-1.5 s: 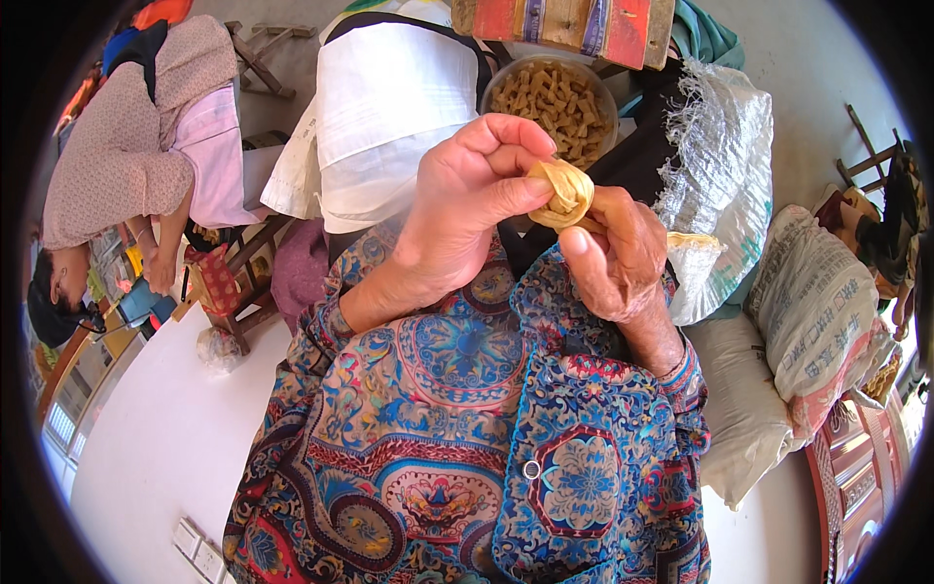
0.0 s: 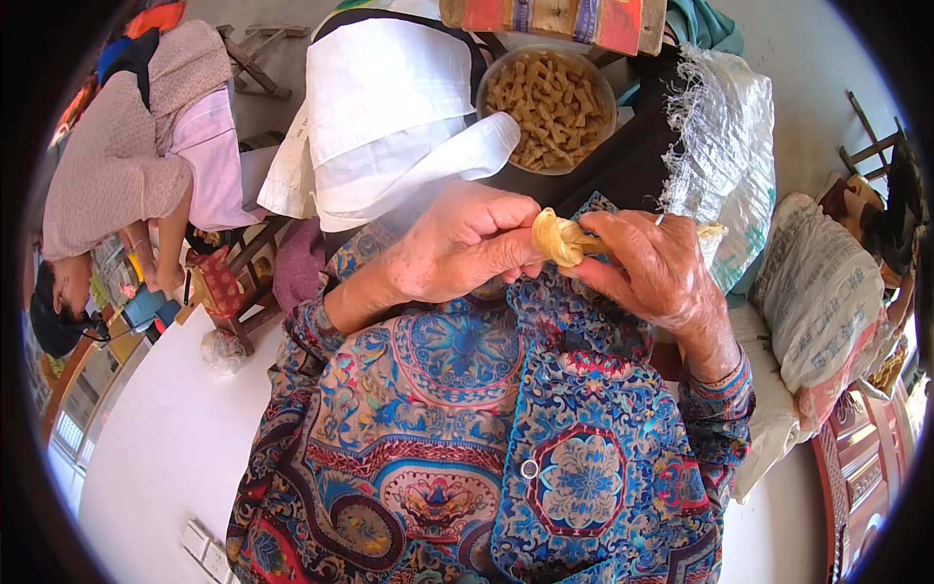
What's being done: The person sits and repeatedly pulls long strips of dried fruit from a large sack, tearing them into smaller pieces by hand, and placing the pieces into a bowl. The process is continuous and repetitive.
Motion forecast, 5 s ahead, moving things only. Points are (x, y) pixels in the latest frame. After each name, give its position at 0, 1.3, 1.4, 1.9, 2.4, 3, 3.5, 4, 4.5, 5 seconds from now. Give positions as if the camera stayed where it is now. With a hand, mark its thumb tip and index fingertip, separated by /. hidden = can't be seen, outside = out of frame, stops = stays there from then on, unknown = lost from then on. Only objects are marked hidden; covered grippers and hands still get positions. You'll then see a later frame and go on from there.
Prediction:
long yellow dried strip: (563, 239) (552, 283) (530, 255) (567, 4) (610, 6) (648, 93) (635, 149) (588, 242) (504, 178) (547, 221)
left hand: (550, 245)/(541, 254) (496, 289)/(494, 271) (472, 255)/(465, 244) outside outside (541, 147)/(549, 139) (550, 115)/(562, 89) (577, 263)/(605, 231) (457, 169)/(466, 154) (516, 250)/(488, 225)
right hand: (577, 267)/(595, 219) (587, 298)/(594, 281) (575, 275)/(585, 259) (591, 15)/(600, 20) (632, 16)/(643, 26) (661, 107)/(660, 112) (651, 167)/(653, 164) (597, 259)/(603, 253) (548, 197)/(547, 196) (576, 224)/(586, 229)

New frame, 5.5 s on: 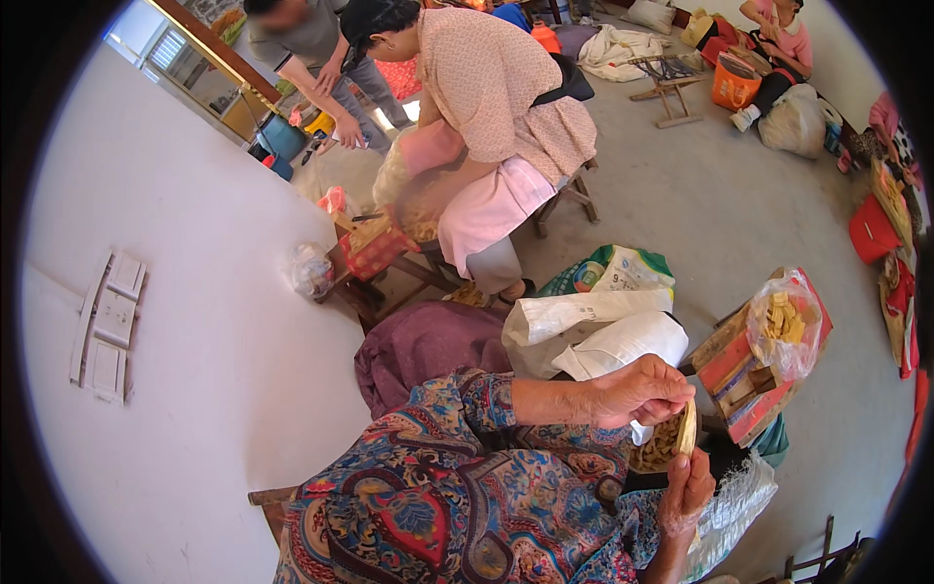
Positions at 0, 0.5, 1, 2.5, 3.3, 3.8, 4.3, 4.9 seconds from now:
long yellow dried strip: (687, 429) (703, 448) (689, 457) (668, 466) (677, 474) (678, 472) (661, 480) (663, 508)
left hand: (688, 388)/(673, 413) (681, 463)/(694, 455) (662, 472)/(679, 466) (673, 451)/(669, 455) (670, 474)/(674, 471) (672, 467)/(676, 463) (661, 472)/(670, 465) (640, 498)/(655, 490)
right hand: (683, 456)/(679, 458) (695, 456)/(686, 447) (696, 464)/(673, 466) (664, 474)/(659, 470) (670, 474)/(660, 465) (672, 472)/(663, 466) (661, 485)/(656, 469) (627, 502)/(640, 495)

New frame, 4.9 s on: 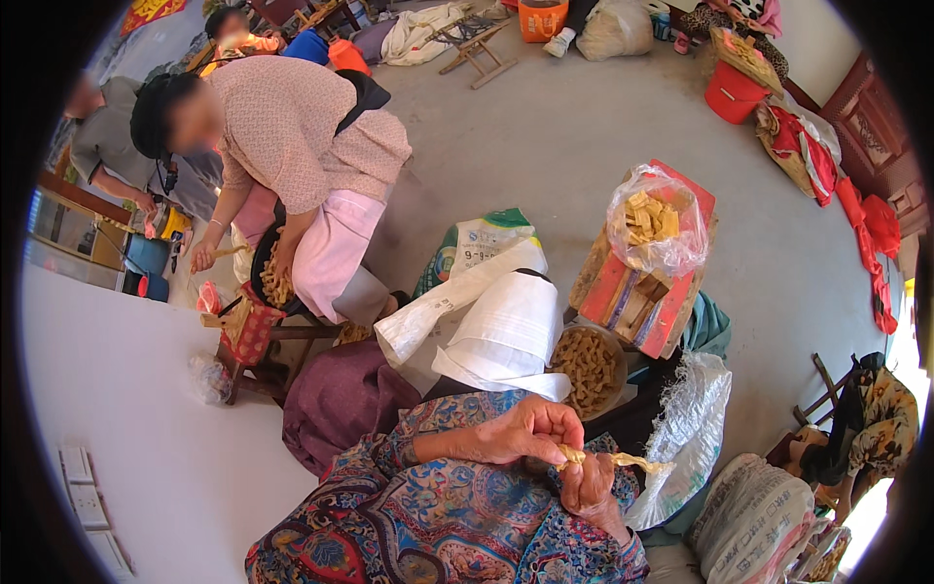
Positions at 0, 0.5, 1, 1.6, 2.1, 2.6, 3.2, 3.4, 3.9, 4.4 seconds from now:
long yellow dried strip: (598, 458) (603, 458) (592, 442) (586, 433) (581, 449) (565, 452) (579, 447) (571, 456) (576, 449) (567, 459)
left hand: (562, 463)/(578, 447) (573, 456)/(586, 440) (582, 445)/(567, 454) (581, 433)/(580, 444) (566, 449)/(550, 443) (550, 450)/(531, 451) (565, 455)/(554, 453) (555, 460)/(546, 458) (565, 450)/(558, 459) (556, 456)/(546, 456)
right hand: (566, 464)/(569, 456) (577, 465)/(577, 466) (587, 446)/(597, 438) (586, 449)/(597, 434) (574, 470)/(599, 438) (578, 467)/(585, 451) (571, 461)/(584, 452) (570, 471)/(574, 460) (570, 461)/(578, 449) (578, 478)/(588, 477)

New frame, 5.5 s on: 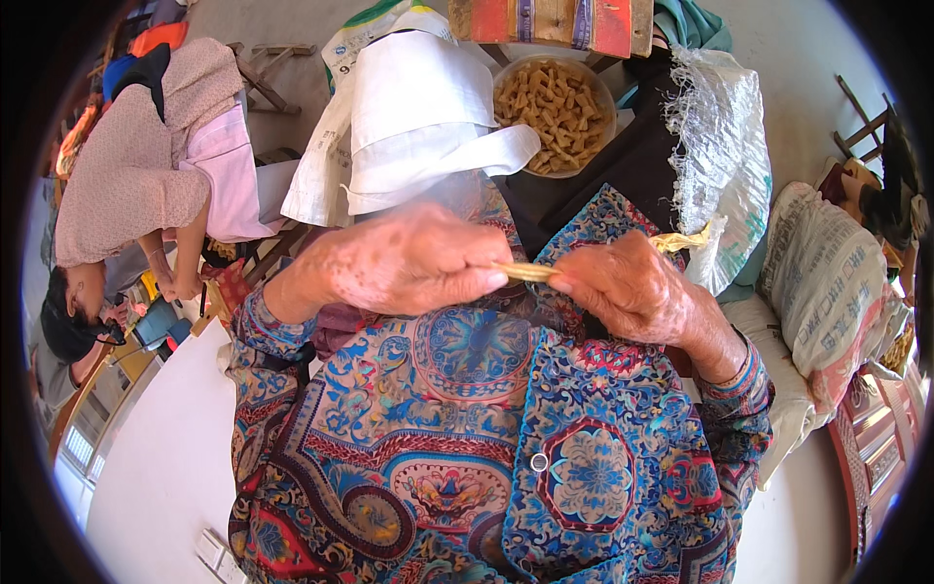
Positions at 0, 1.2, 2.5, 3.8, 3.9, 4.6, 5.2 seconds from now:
long yellow dried strip: (530, 272) (627, 41) (602, 241) (494, 125) (503, 109) (584, 161) (573, 178)
left hand: (493, 285)/(488, 275) (509, 11)/(501, 24) (578, 262)/(613, 225) (421, 146)/(460, 148) (468, 155)/(501, 147) (551, 217)/(574, 205) (549, 171)/(546, 137)
right hand: (563, 287)/(576, 280) (635, 49)/(645, 47) (608, 257)/(617, 258) (543, 192)/(560, 196) (543, 190)/(560, 194) (582, 188)/(569, 203) (570, 202)/(571, 205)

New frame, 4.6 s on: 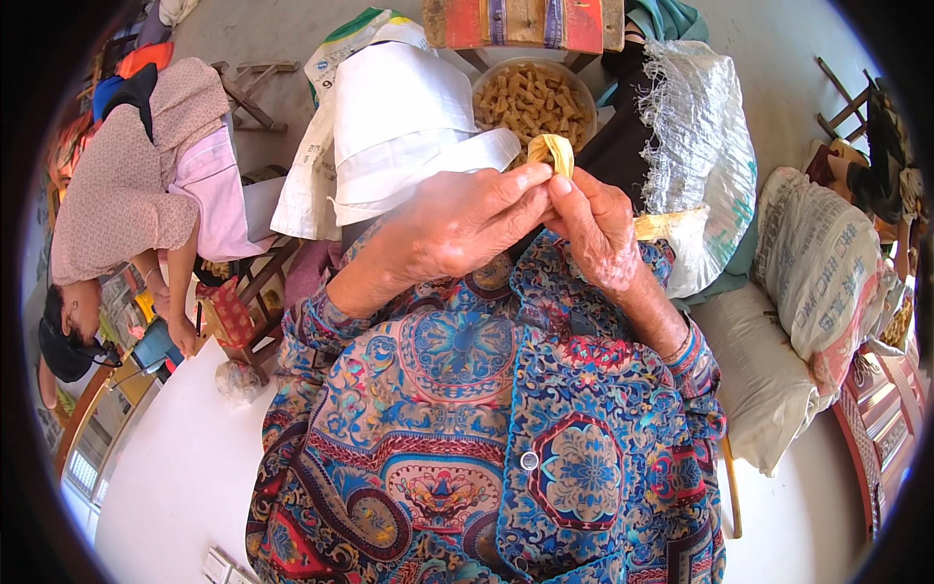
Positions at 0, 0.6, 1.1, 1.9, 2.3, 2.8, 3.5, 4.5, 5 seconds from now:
long yellow dried strip: (552, 155) (542, 172) (546, 168) (551, 185) (549, 205) (541, 220) (553, 224) (532, 32) outside
left hand: (524, 212)/(543, 197) (517, 167)/(515, 135) (534, 181)/(529, 146) (536, 199)/(532, 172) (531, 221)/(517, 225) (508, 236)/(509, 205) (546, 235)/(550, 218) (496, 20)/(494, 36) outside/(496, 1)
right hand: (552, 180)/(542, 197) (541, 195)/(543, 199) (535, 201)/(547, 207) (554, 204)/(562, 188) (558, 230)/(573, 203) (579, 226)/(585, 217) (588, 229)/(593, 224) (575, 47)/(585, 54) outside/(599, 23)

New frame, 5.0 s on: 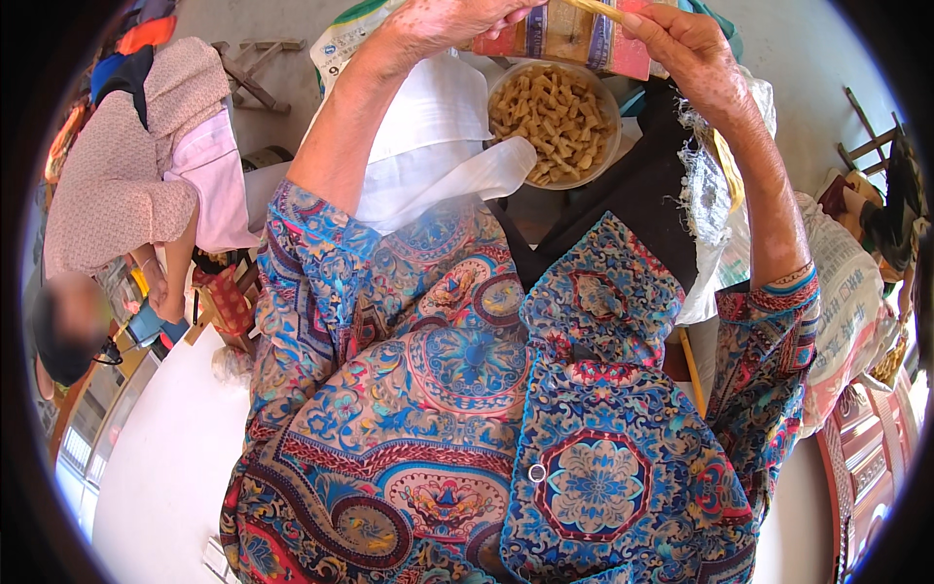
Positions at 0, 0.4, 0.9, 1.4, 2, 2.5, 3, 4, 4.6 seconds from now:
long yellow dried strip: (598, 9) (657, 53) (685, 169) (652, 224) (573, 274) (670, 266) (434, 193) (589, 198) (563, 200)
short knotted yellow piece: hidden (525, 42) (600, 108) hidden hidden hidden hidden hidden hidden
left hand: outside/(540, 5) (521, 45)/(514, 59) (604, 116)/(594, 115) (575, 124)/(580, 99) (539, 274)/(553, 257) (506, 271)/(498, 268) (321, 175)/(359, 207) (542, 238)/(550, 216) (541, 197)/(546, 169)
right hand: (633, 18)/(651, 45) (676, 70)/(675, 81) (698, 192)/(696, 188) (665, 242)/(667, 235) (590, 287)/(601, 283) (539, 279)/(556, 272) (498, 238)/(523, 234) (593, 200)/(566, 219) (559, 235)/(559, 230)

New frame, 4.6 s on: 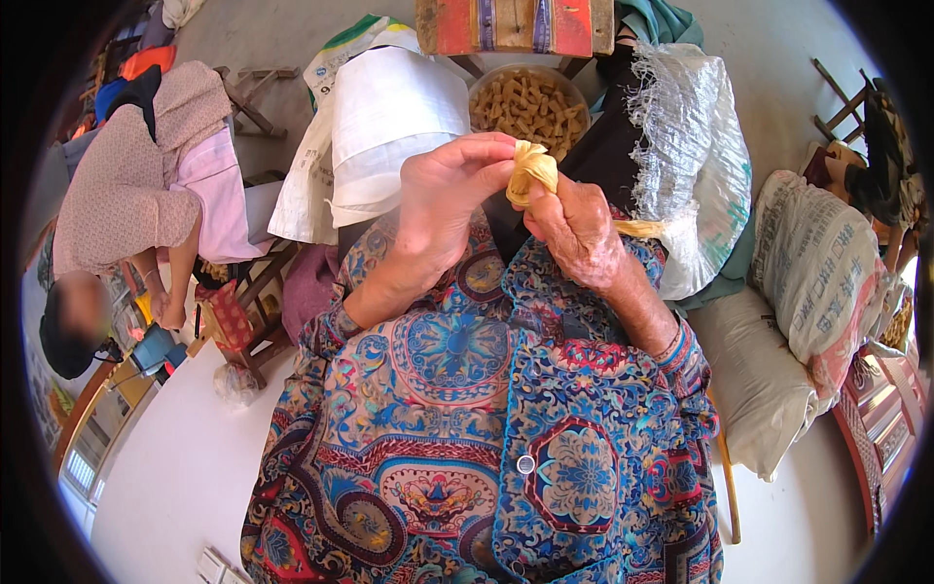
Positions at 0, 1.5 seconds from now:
long yellow dried strip: (531, 171) (535, 198)
left hand: (510, 169)/(512, 145) (532, 203)/(523, 174)
right hand: (532, 205)/(531, 199) (542, 215)/(549, 215)

